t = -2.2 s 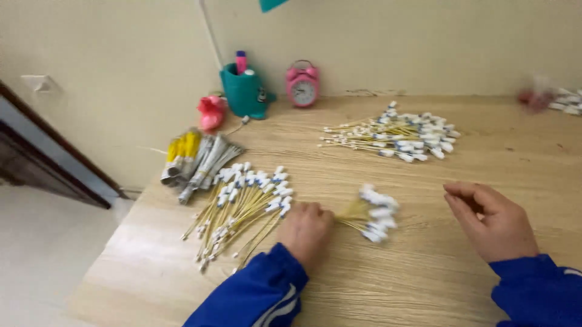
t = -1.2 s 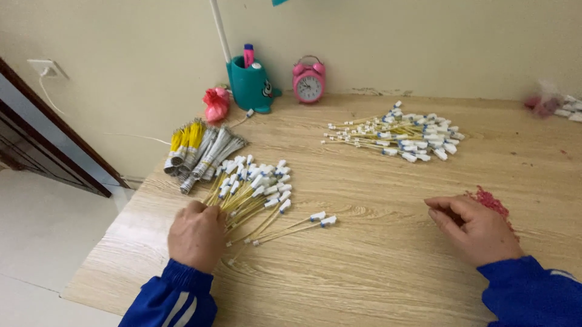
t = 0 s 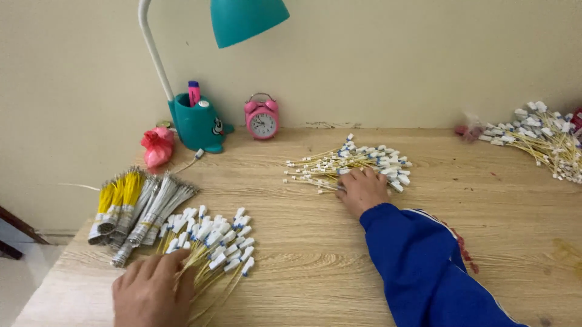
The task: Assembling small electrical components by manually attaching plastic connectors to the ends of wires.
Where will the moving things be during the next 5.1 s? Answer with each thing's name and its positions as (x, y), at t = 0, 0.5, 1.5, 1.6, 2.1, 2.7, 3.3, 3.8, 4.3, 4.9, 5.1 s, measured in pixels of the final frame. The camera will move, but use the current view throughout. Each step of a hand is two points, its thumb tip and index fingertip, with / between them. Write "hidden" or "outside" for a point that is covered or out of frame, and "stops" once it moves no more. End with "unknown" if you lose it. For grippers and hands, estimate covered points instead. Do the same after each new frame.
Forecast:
bunch of yellow wires with white connectors: (207, 259) (204, 274) stops
yellow wire with white connectors: hidden hidden (343, 175) (341, 190) (341, 232) (362, 240) (363, 242) (359, 240) (340, 239) stops
left hand: (195, 268)/(186, 251) (330, 255)/(330, 240) (319, 235)/(322, 228) (316, 230)/(318, 221) (318, 232)/(322, 225) (320, 237)/(321, 230) stops
right hand: (337, 191)/(341, 187) (355, 205)/(355, 193) (347, 174)/(345, 175) (348, 185)/(347, 185) (353, 232)/(353, 231) (432, 227)/(429, 225) (427, 242)/(426, 236) (391, 240)/(392, 234) (332, 238)/(329, 230) (341, 240)/(336, 234) (340, 240)/(337, 233)

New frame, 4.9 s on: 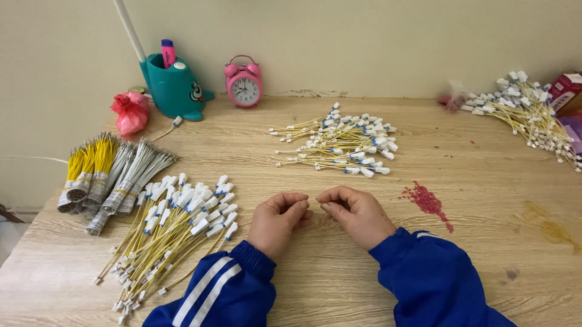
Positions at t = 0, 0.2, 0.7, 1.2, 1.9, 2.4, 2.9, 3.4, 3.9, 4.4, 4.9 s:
yellow wire with white connectors: (324, 203) (324, 202) (324, 207) (326, 207) (326, 209) (328, 214) (333, 234) stops
yellow wire with white connectors: hidden hidden hidden hidden hidden hidden hidden (315, 163) (327, 134) (330, 188) (333, 203)
left hand: (306, 204)/(306, 199) (306, 203)/(306, 198) (306, 205)/(303, 195) (308, 206)/(304, 195) (310, 209)/(306, 193) (316, 216)/(314, 197) (304, 214)/(311, 215) (308, 211)/(311, 211) (298, 196)/(299, 191) (294, 194)/(297, 187) (296, 204)/(299, 198)
right hand: (323, 205)/(319, 200) (322, 204)/(319, 198) (314, 206)/(312, 200) (315, 210)/(315, 203) (317, 212)/(315, 205) (320, 221)/(317, 214) (334, 158)/(333, 158) (312, 157)/(316, 160) (334, 127)/(330, 134) (342, 187)/(341, 185) (346, 203)/(344, 201)

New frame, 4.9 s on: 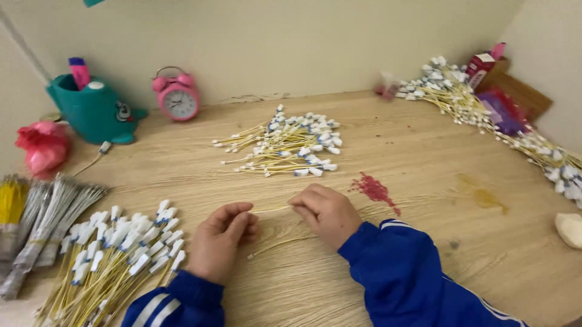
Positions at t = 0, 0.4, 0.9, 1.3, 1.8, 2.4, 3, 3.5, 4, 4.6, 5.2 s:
yellow wire with white connectors: (284, 208) (287, 211) (288, 212) (292, 211) (278, 210) (276, 210) (277, 212) (272, 211) (267, 213) (270, 215) (272, 215)
right hand: (295, 206)/(292, 204) (334, 183)/(327, 177) (348, 190)/(351, 190) (328, 194)/(329, 187) (267, 202)/(264, 202) (263, 211)/(257, 206) (262, 214)/(257, 203) (259, 214)/(255, 203) (258, 213)/(254, 210) (257, 216)/(254, 211) (259, 217)/(256, 212)

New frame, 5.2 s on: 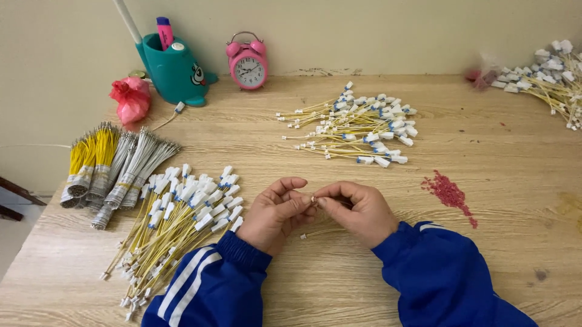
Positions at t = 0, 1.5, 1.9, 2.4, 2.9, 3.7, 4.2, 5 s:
yellow wire with white connectors: (331, 201) (343, 230) stops
yellow wire with white connectors: hidden (351, 162) (340, 185) (344, 185) (341, 190) (339, 193) (344, 194) (347, 193)
left hand: (311, 199)/(305, 185) (307, 198)/(313, 188) (297, 185)/(297, 170) (299, 184)/(305, 179) (297, 193)/(300, 186) (300, 192)/(304, 186) (302, 194)/(306, 189) (308, 194)/(309, 187)
right hand: (318, 201)/(315, 195) (351, 160)/(357, 159) (359, 189)/(361, 187) (365, 189)/(367, 187) (363, 192)/(362, 190) (425, 187)/(426, 189) (421, 185)/(425, 194) (383, 189)/(376, 186)

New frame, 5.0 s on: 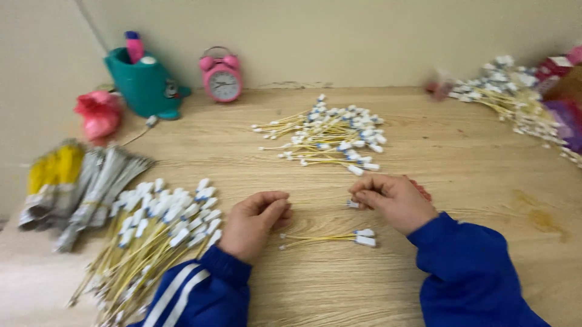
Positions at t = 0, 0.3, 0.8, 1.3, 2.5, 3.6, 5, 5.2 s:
yellow wire with white connectors: (323, 200) (310, 201) (304, 201) (307, 202) (308, 212) (323, 232) stops
yellow wire with white connectors: hidden hidden hidden hidden hidden (317, 159) (316, 204) (328, 205)
left hand: (285, 202)/(286, 196) (285, 201)/(286, 196) (284, 200)/(283, 193) (286, 201)/(283, 193) (291, 211)/(287, 198) (284, 218)/(295, 215) (290, 209)/(290, 207) (290, 210)/(292, 204)
right hand: (356, 194)/(350, 192) (322, 201)/(317, 198) (292, 201)/(288, 198) (293, 200)/(287, 196) (295, 212)/(290, 208) (317, 159)/(315, 158) (327, 187)/(320, 190) (401, 187)/(386, 177)

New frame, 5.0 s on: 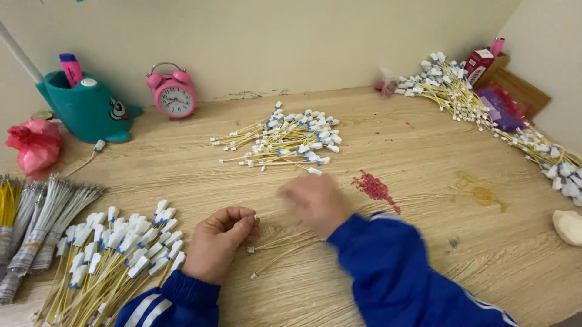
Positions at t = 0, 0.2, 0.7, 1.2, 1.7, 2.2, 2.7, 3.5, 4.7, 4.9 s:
yellow wire with white connectors: (277, 210) (289, 210) (289, 208) (289, 211) (291, 211) (291, 211) (277, 215) (272, 213) (276, 216) (276, 217)
right hand: (283, 191)/(279, 196) (358, 182)/(343, 174) (352, 182)/(340, 176) (343, 186)/(343, 185) (340, 184)/(341, 181) (328, 179)/(333, 182) (275, 191)/(273, 194) (274, 204)/(271, 205) (260, 220)/(255, 212) (261, 218)/(255, 212)

